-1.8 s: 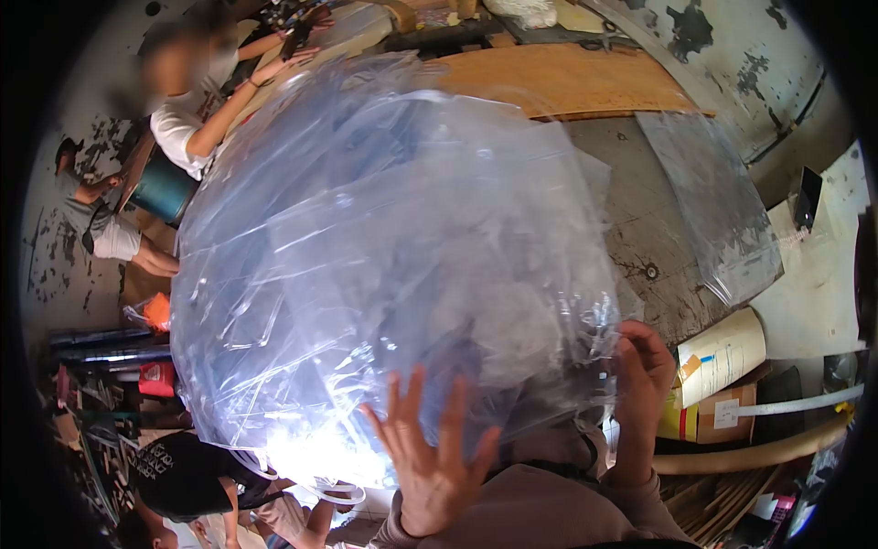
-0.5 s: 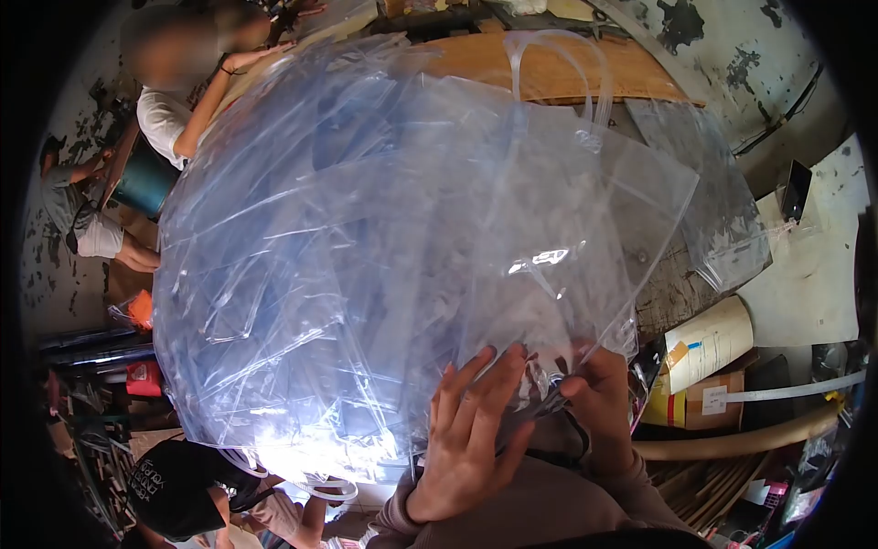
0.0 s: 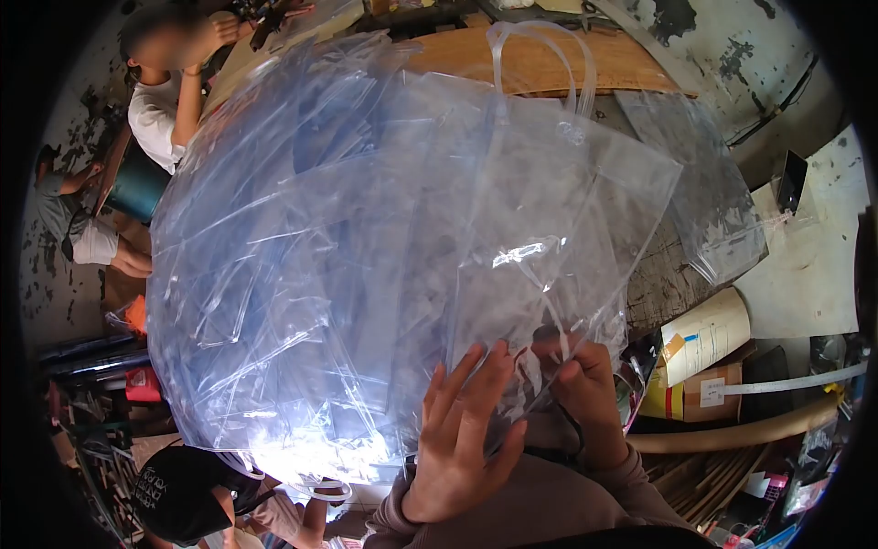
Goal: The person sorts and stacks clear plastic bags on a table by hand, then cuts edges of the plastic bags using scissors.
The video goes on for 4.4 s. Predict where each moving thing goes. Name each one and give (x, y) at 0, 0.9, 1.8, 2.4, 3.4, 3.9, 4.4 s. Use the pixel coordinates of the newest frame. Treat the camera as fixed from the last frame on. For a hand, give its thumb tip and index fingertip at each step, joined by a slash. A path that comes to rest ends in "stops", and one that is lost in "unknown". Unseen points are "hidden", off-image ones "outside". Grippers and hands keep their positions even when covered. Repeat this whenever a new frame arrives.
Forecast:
clear plastic bag with handles: (556, 240) (540, 305) (540, 315) (599, 263) (483, 268) (533, 286) (835, 174)
left hand: (514, 420)/(502, 362) (462, 408)/(456, 382) (475, 449)/(478, 411) (505, 439)/(539, 407) (379, 386)/(347, 351) (381, 397)/(355, 339) (433, 398)/(416, 345)
right hand: (564, 368)/(532, 354) (558, 347)/(553, 336) (578, 342)/(560, 303) (569, 353)/(549, 323) (459, 453)/(439, 385) (516, 416)/(501, 380) (848, 253)/(852, 215)

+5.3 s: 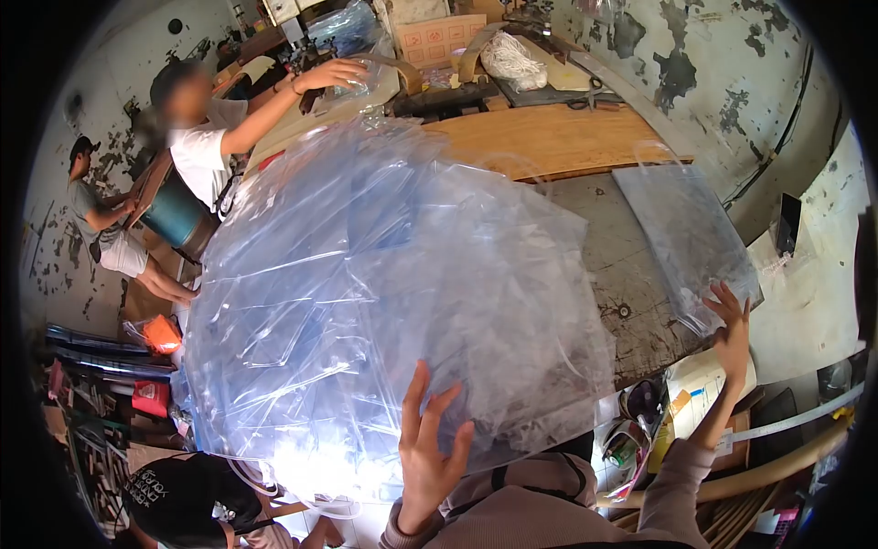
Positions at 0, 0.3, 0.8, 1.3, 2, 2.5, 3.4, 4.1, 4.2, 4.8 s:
clear plastic bag with handles: hidden (471, 362) (471, 364) (483, 338) (521, 337) (481, 278) (416, 301) (398, 292) (397, 292) (407, 295)
left hand: (462, 424)/(455, 393) (443, 427)/(425, 398) (461, 424)/(439, 393) (423, 432)/(405, 405) (417, 421)/(353, 387) (460, 441)/(447, 377) (400, 420)/(375, 381) (409, 418)/(386, 376) stops
right hand: (719, 335)/(704, 304) (604, 362)/(605, 342) (588, 373)/(599, 355) (619, 360)/(616, 349) (652, 355)/(655, 347) (639, 233)/(628, 217) (532, 393)/(519, 367) (531, 391)/(483, 371) (523, 392)/(480, 371) (519, 385)/(489, 369)

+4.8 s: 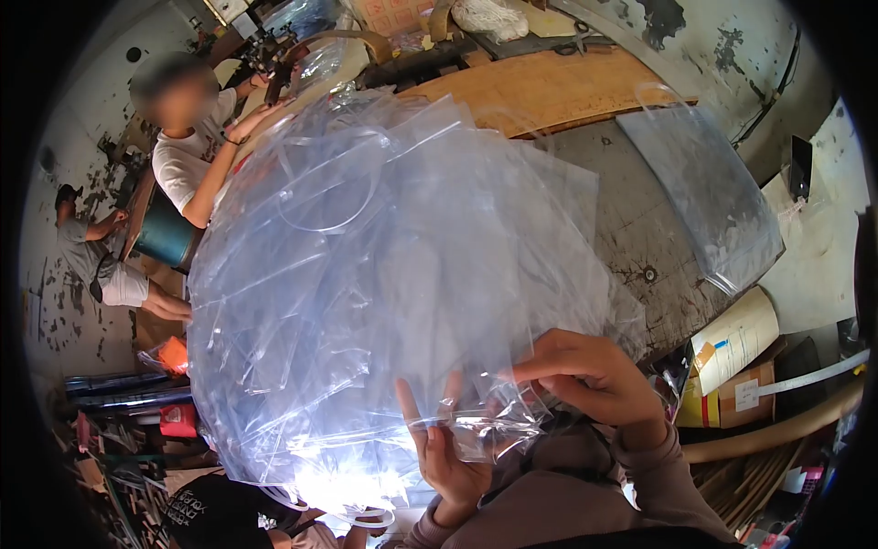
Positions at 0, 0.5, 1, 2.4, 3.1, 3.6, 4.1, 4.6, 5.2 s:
clear plastic bag with handles: (405, 288) (412, 282) (410, 286) (459, 380) (463, 381) (467, 381) (469, 374) (527, 363) (679, 202)
left hand: (423, 430)/(396, 387) (427, 428)/(398, 387) (421, 430)/(395, 392) (475, 478)/(446, 480) (481, 486)/(478, 505) (505, 493)/(507, 515) (509, 492)/(511, 514) (552, 501)/(572, 497) (495, 485)/(511, 482)
right hand: (546, 385)/(509, 374) (543, 389)/(522, 333) (521, 412)/(502, 347) (485, 468)/(488, 460) (527, 463)/(525, 467) (538, 468)/(551, 481) (547, 475)/(569, 470) (650, 409)/(612, 359) (795, 200)/(783, 153)

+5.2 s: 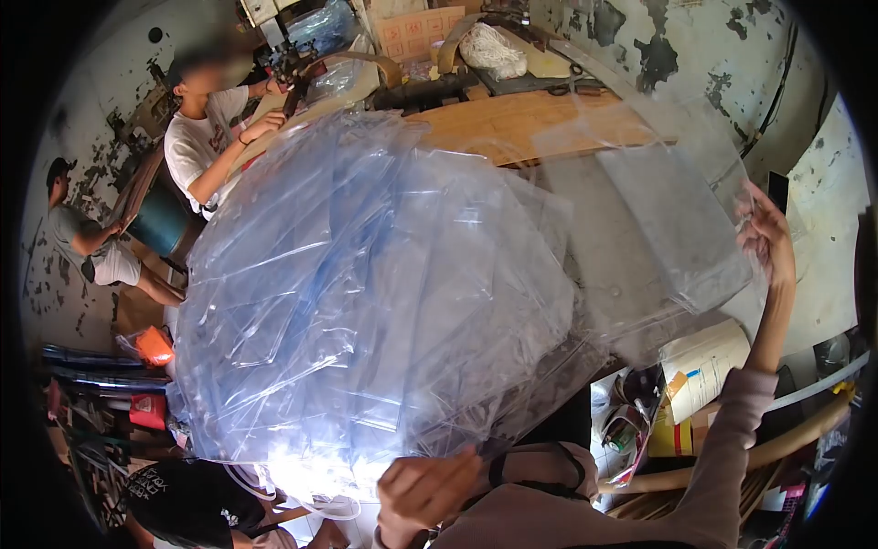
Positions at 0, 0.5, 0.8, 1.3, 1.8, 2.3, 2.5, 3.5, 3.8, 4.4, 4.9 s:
clear plastic bag with handles: (645, 226) (656, 235) (662, 229) (694, 216) (677, 215) (669, 221) stops
clear plastic bag with handles: hidden hidden hidden (334, 271) (336, 276) (430, 286) (428, 290) (421, 271) (418, 275) (439, 275) (435, 276)
left hand: (463, 470)/(479, 466) (322, 409)/(301, 366) (273, 275)/(260, 223) (353, 352)/(317, 268) (350, 334)/(331, 278) (496, 423)/(514, 371) (498, 427)/(514, 373) (495, 428)/(509, 383) (495, 427)/(508, 384) (498, 423)/(516, 378) (496, 428)/(516, 379)
right hand: (756, 221)/(747, 181) (688, 268)/(692, 238) (646, 328)/(664, 275) (782, 265)/(784, 235) (689, 283)/(686, 263) (572, 346)/(558, 321) (556, 334)/(551, 304) (531, 379)/(514, 357) (529, 379)/(510, 357) (581, 289)/(578, 267) (550, 242)/(547, 235)

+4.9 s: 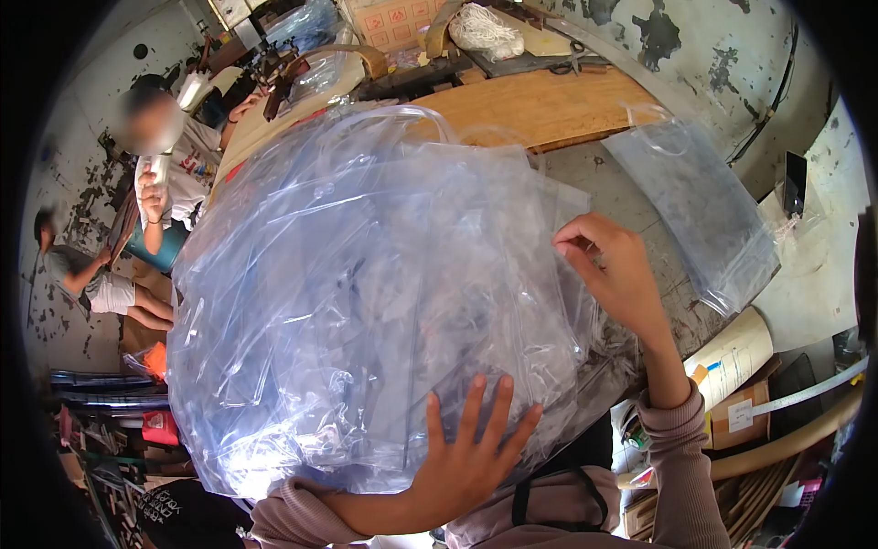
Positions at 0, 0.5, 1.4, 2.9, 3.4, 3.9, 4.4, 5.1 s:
clear plastic bag with handles: (432, 295) (425, 298) (412, 335) (446, 320) (451, 309) (448, 296) (448, 303) (453, 320)
left hand: (511, 458)/(533, 408) (513, 455)/(533, 407) (375, 482)/(330, 466) (426, 474)/(413, 455) (429, 487)/(416, 442) (437, 488)/(441, 434) (439, 481)/(443, 434) (389, 503)/(373, 495)
right hand: (569, 248)/(565, 240) (589, 317)/(594, 314) (526, 408)/(527, 367) (527, 405)/(530, 364) (526, 405)/(531, 364) (523, 407)/(528, 367) (522, 408)/(528, 368) (504, 463)/(520, 403)

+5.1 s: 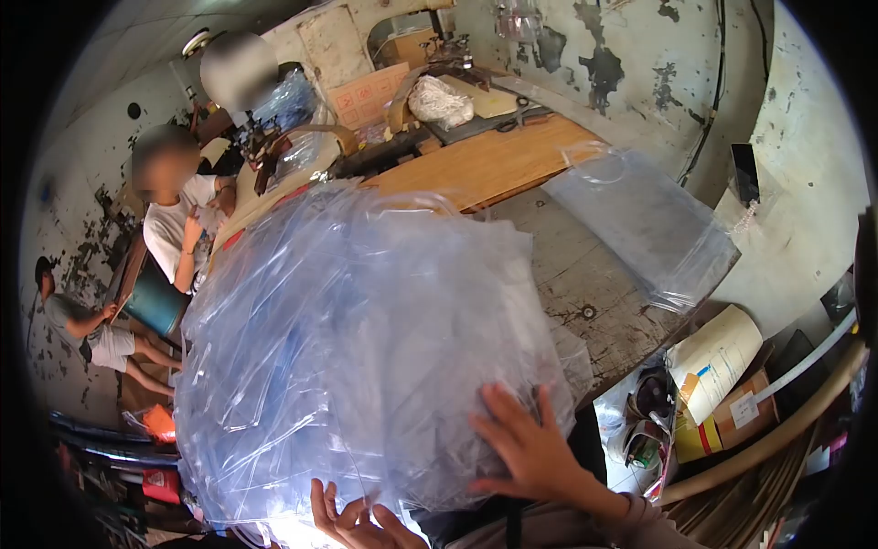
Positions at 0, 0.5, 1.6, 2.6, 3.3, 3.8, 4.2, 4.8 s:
clear plastic bag with handles: (418, 350) (424, 344) (641, 225) stops
bunch of clear plastic bags: hidden hidden hidden (260, 325) (264, 316) (292, 295) (308, 316) (387, 359)
left hand: (369, 502)/(355, 495) (393, 510)/(376, 506) (463, 469)/(437, 440) (242, 342)/(214, 292) (258, 297)/(251, 260) (251, 354)/(259, 322) (245, 398)/(252, 362) (465, 479)/(488, 454)
right hand: (475, 469)/(480, 411) (509, 471)/(481, 446) (720, 257)/(705, 257) (729, 345)/(713, 323) (712, 354)/(695, 338) (700, 373)/(686, 361) (669, 372)/(651, 361) (606, 386)/(603, 353)

